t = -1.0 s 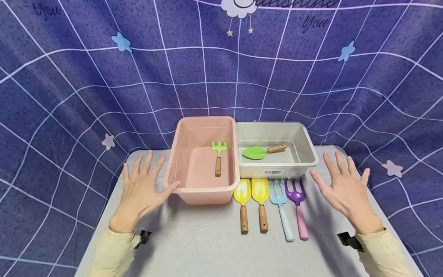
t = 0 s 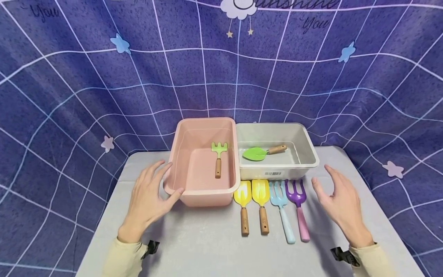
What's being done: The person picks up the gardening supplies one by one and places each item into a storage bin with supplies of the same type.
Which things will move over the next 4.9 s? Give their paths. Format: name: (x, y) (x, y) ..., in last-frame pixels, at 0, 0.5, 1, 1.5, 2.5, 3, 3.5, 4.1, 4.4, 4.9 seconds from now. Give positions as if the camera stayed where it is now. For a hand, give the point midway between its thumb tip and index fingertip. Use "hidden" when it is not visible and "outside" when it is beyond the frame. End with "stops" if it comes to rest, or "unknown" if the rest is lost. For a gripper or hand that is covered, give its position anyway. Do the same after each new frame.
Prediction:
left hand: (172, 176) (177, 184) (177, 188) stops
right hand: (315, 173) (312, 189) (307, 203) (301, 220) (297, 227) stops

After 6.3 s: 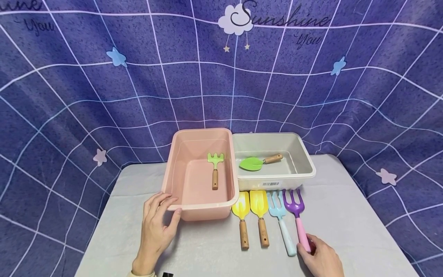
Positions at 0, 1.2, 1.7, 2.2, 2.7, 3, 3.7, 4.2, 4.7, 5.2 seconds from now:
purple hand rake with pink handle: (298, 219) (305, 216) (306, 217) (305, 216) (304, 218) (305, 216) (307, 213) stops
right hand: (297, 240) (312, 231) (313, 231) (314, 231) (313, 232) (314, 231) (317, 230) (320, 229) stops

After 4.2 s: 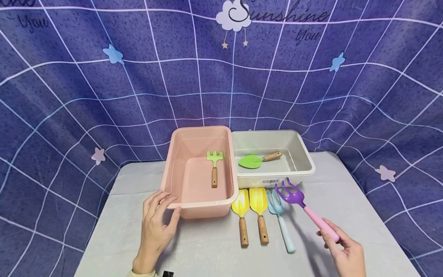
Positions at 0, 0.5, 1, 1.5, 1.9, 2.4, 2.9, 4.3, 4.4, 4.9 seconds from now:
purple hand rake with pink handle: (307, 209) (306, 208) (307, 208) (306, 207) (306, 208) (304, 205) (303, 204) (291, 199) (290, 198) (287, 194)
right hand: (319, 226) (319, 226) (322, 225) (320, 224) (321, 224) (320, 221) (320, 221) (308, 215) (307, 214) (303, 210)

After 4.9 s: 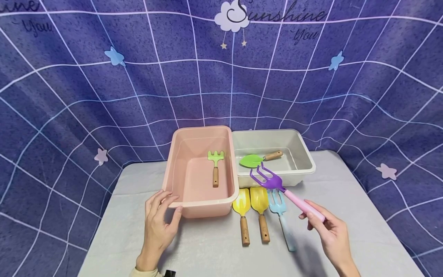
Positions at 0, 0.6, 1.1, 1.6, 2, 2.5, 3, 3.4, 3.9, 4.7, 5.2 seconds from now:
purple hand rake with pink handle: (287, 192) (284, 188) (281, 186) (277, 184) (276, 184) (270, 183) (269, 182) (268, 179) (264, 176) (259, 171) (257, 170)
right hand: (304, 209) (300, 204) (297, 201) (292, 197) (291, 197) (286, 197) (284, 195) (283, 191) (280, 189) (273, 182) (271, 181)

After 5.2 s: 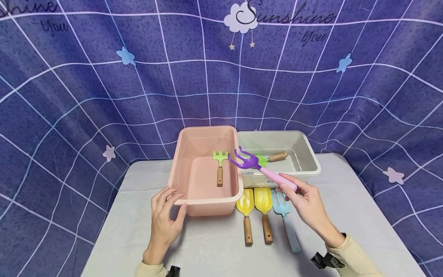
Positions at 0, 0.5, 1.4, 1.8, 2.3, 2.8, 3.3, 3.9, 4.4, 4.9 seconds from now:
purple hand rake with pink handle: (262, 170) (258, 169) (251, 167) (247, 167) (244, 166) (238, 166) (236, 164) (231, 160) (230, 157) (226, 156)
right hand: (276, 181) (271, 180) (264, 177) (259, 176) (256, 175) (250, 173) (246, 172) (242, 166) (240, 164) (237, 162)

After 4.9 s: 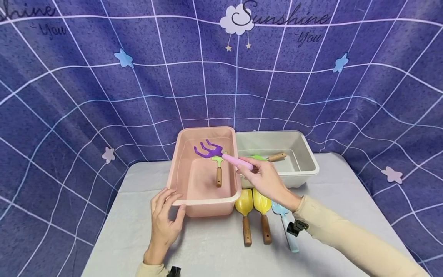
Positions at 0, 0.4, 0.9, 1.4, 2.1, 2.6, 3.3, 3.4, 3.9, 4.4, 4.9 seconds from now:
purple hand rake with pink handle: (224, 156) (219, 156) (214, 157) (213, 158) (208, 159) (206, 161) (214, 186) stops
right hand: (235, 163) (229, 163) (223, 164) (218, 164) (216, 165) (213, 166) (208, 172) (209, 171) (211, 168) (215, 168) (219, 168)

